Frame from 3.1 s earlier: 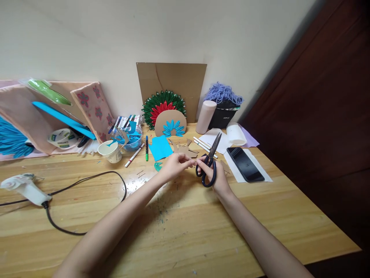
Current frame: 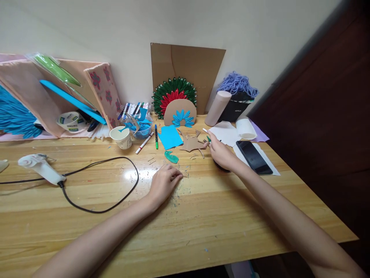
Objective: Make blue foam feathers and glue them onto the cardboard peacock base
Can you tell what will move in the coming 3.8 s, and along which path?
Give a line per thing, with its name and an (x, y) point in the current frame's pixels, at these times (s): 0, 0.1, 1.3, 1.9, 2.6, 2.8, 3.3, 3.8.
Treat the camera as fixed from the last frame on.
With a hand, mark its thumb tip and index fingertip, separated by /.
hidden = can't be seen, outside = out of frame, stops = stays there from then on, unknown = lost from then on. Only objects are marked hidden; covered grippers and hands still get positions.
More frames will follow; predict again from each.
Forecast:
white marker with green tip: (210, 144) (211, 160) (207, 178) (200, 180) (196, 182) (197, 182) (205, 179) (204, 181)
left hand: (181, 176)/(182, 177) (182, 176)/(183, 177) (181, 184)/(183, 180) (180, 176)/(179, 177) (181, 178)/(183, 175) stops
right hand: (209, 146)/(205, 133) (203, 151)/(198, 136) (191, 177)/(192, 176) (187, 178)/(186, 174) (190, 175)/(185, 173) (193, 176)/(186, 175) (195, 176)/(194, 171) (196, 177)/(193, 173)

